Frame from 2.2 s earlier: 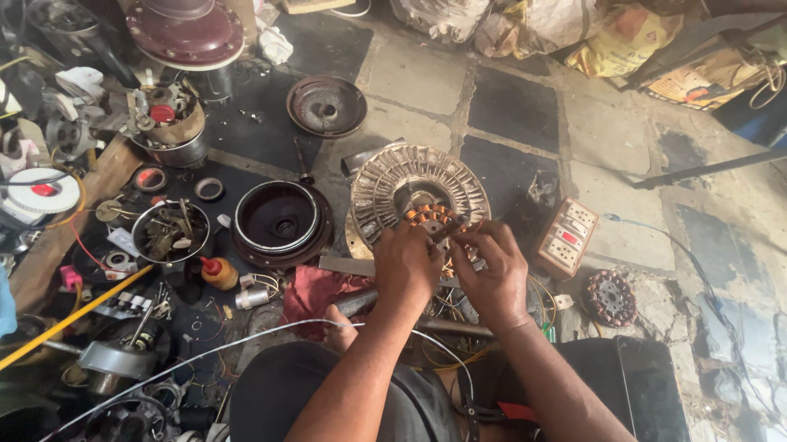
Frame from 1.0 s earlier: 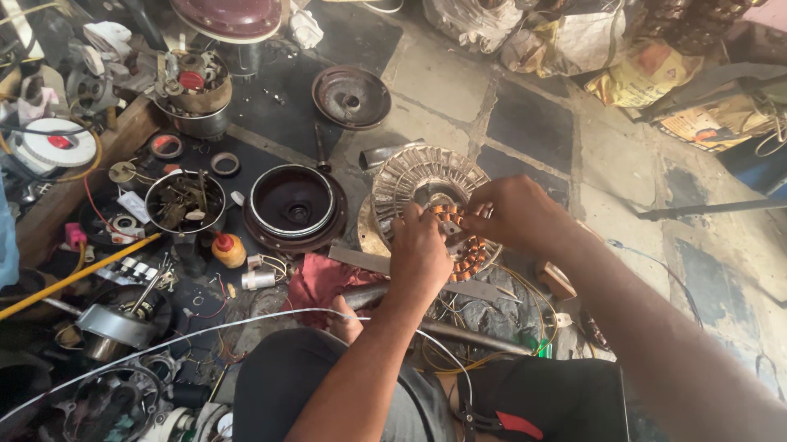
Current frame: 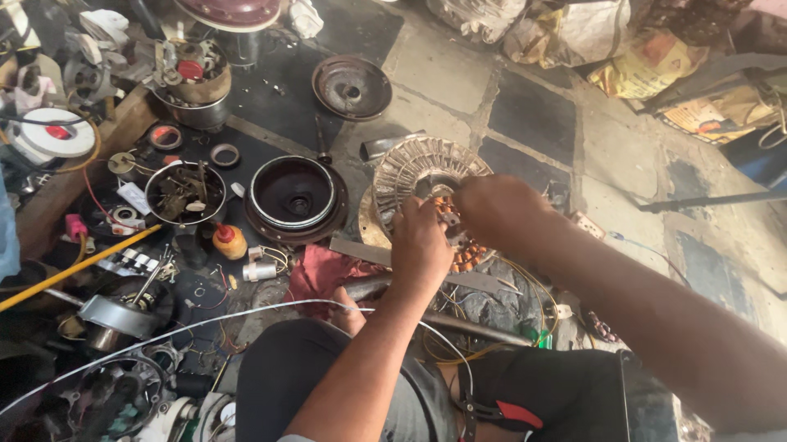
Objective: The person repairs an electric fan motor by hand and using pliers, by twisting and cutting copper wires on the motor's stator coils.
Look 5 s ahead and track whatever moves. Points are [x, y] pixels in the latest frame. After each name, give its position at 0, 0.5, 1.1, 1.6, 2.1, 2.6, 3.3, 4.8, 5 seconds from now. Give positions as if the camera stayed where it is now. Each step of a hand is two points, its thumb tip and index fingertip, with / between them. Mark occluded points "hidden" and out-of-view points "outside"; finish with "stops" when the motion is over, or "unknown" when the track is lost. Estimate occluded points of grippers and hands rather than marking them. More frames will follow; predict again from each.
copper-coil fan stator with shaft: [454, 233] [454, 237] [453, 243] [455, 248] [455, 251] [456, 251] [463, 227] [451, 224] [452, 223]
left hand: [442, 227]/[435, 211] [446, 225]/[436, 215] [444, 223]/[435, 217] [457, 231]/[445, 223] [448, 225]/[439, 221] [442, 220]/[434, 215] [444, 220]/[435, 214] [443, 234]/[434, 230] [446, 236]/[438, 235]
right hand: [472, 218]/[471, 210] [475, 223]/[473, 221] [460, 247]/[476, 233] [470, 243]/[478, 232] [466, 242]/[472, 233] [473, 241]/[476, 233] [486, 216]/[486, 210] [444, 244]/[440, 240] [449, 242]/[443, 239]

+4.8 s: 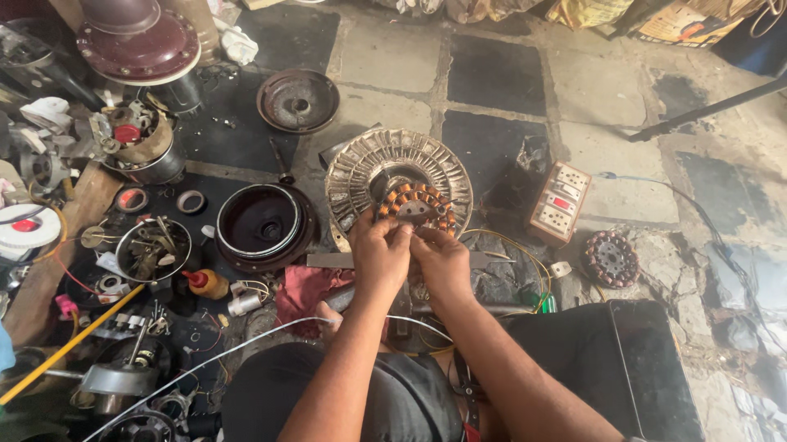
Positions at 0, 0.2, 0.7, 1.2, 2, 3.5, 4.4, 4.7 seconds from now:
left hand: [409, 227]/[401, 224] [410, 229]/[404, 229] [407, 228]/[401, 227] [406, 228]/[397, 224] [404, 228]/[397, 223] [408, 230]/[404, 225] [418, 241]/[415, 235] [387, 223]/[385, 209]
right hand: [413, 236]/[411, 232] [418, 233]/[414, 231] [424, 235]/[420, 240] [423, 230]/[421, 240] [420, 239]/[419, 229] [427, 227]/[424, 236] [430, 266]/[428, 247] [492, 415]/[481, 328]

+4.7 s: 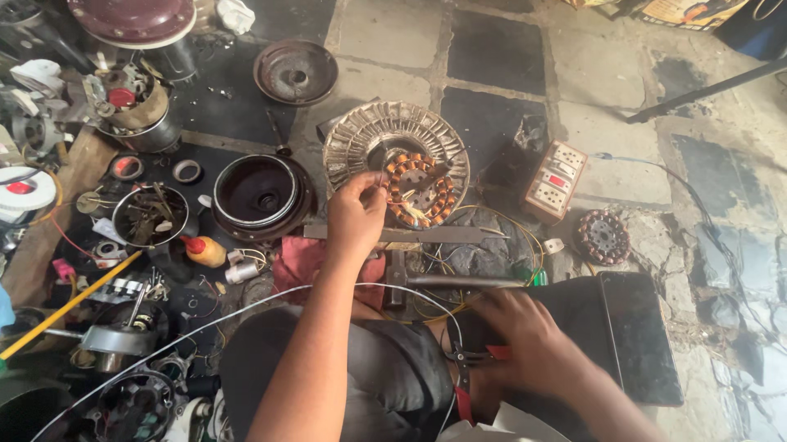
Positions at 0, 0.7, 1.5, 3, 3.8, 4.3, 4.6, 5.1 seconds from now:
red-handled pliers: [467, 363] [472, 362] [405, 251] [451, 271] [437, 228] [433, 232] [429, 230] [415, 236]
left hand: [382, 188]/[380, 174] [372, 179]/[368, 175] [373, 203]/[369, 204] [347, 208]/[323, 194] [404, 199]/[405, 191] [405, 199]/[402, 193] [403, 200]/[402, 194] [398, 199]/[396, 197]
right hand: [479, 372]/[471, 291] [482, 377]/[475, 331] [410, 281]/[389, 261] [450, 295]/[437, 267] [439, 245]/[440, 189] [435, 253]/[439, 199] [430, 254]/[435, 204] [407, 256]/[423, 220]

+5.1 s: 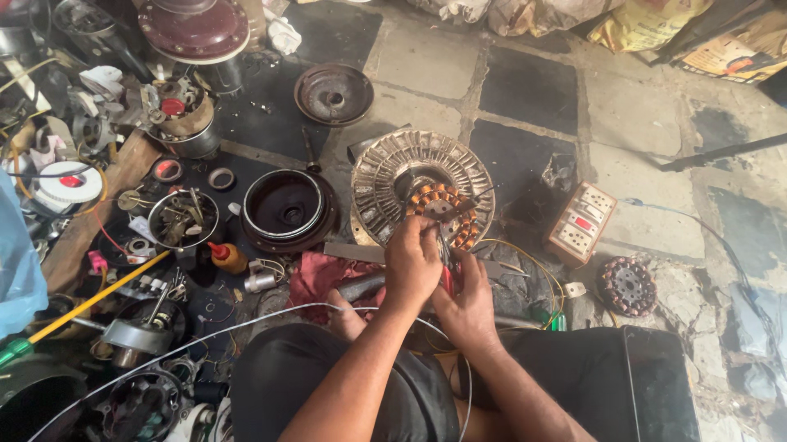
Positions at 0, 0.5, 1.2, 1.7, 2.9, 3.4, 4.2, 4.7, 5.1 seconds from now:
red-handled pliers: [445, 265] [448, 273] [488, 305] hidden [521, 319] [455, 334] [429, 320] [426, 321] [428, 313]
long white wire sleeve: [231, 328] [231, 328] [231, 328] [231, 328] [178, 341] [235, 341] [254, 340] [253, 344] [250, 347]
copper-coil fan stator with shaft: [441, 216] [439, 220] [400, 229] [442, 229] stops
left hand: [432, 228]/[430, 226] [437, 232]/[436, 229] [399, 234]/[392, 230] [247, 342]/[229, 328] [451, 401]/[446, 391] [417, 278]/[429, 259] [409, 269]/[410, 261] [406, 271]/[402, 269] [412, 279]/[411, 271]
right hand: [435, 285]/[454, 250] [435, 290]/[446, 261] [483, 330]/[475, 307] [496, 325]/[487, 307] [509, 335]/[504, 320] [448, 356]/[440, 325] [420, 346]/[407, 318] [418, 343]/[407, 311] [420, 335]/[409, 306]

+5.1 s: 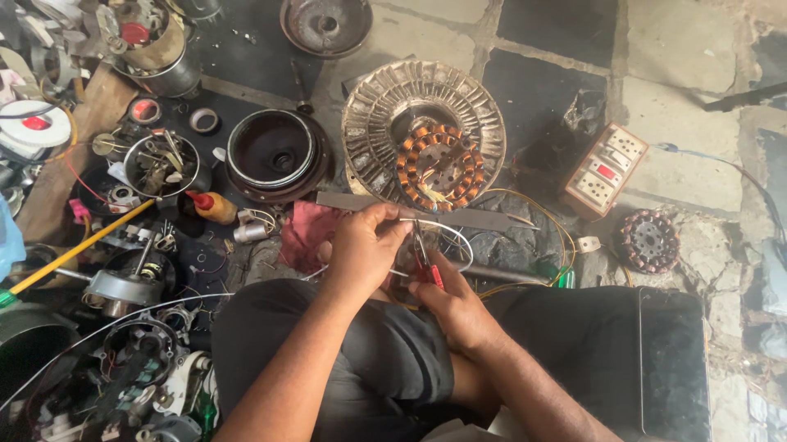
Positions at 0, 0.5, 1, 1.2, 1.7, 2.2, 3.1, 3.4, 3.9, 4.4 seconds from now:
red-handled pliers: [425, 263] [427, 261] [438, 340] [442, 374] [446, 349] stops
long white wire sleeve: [225, 295] [226, 292] [232, 278] stops
copper-coil fan stator with shaft: [440, 167] [440, 167] [440, 167] [440, 167] [440, 167] [444, 148] [427, 147] stops
left hand: [408, 225]/[408, 215] [411, 226]/[411, 218] [390, 205]/[390, 199] [397, 206]/[398, 201] [430, 234]/[429, 227] [434, 178]/[429, 165] [428, 196]/[437, 185] [428, 200]/[439, 183] [428, 193]/[438, 183] [439, 186]/[446, 175]
right hand: [415, 287]/[406, 255] [415, 282]/[406, 269] [441, 348]/[446, 292] [439, 395]/[449, 314] [447, 230]/[432, 233] [495, 199]/[486, 186] [469, 192]/[479, 177] [454, 192]/[457, 185] [458, 195]/[460, 186] [524, 209]/[523, 184]

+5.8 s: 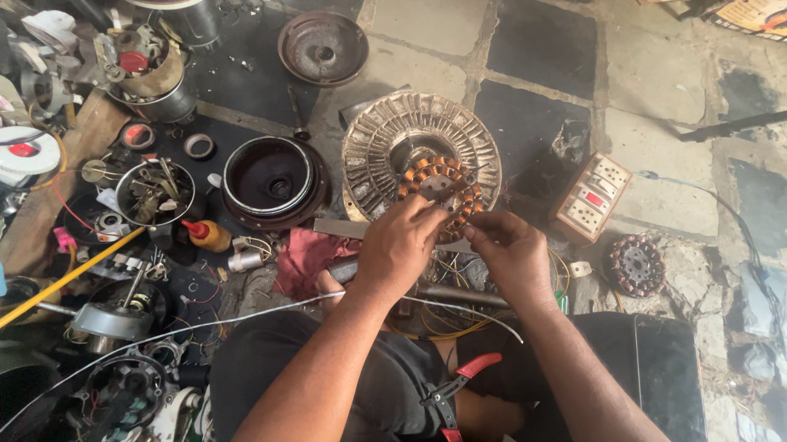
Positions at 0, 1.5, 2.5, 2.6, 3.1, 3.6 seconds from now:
left hand: [435, 227]/[443, 215] [430, 229]/[437, 214] [430, 218]/[429, 206] [432, 217]/[428, 209] [411, 212]/[416, 201] [420, 209]/[413, 203]
right hand: [468, 233]/[474, 225] [462, 227]/[464, 210] [447, 219]/[451, 209] [449, 220]/[453, 210] [444, 217]/[450, 207] [453, 210]/[452, 199]

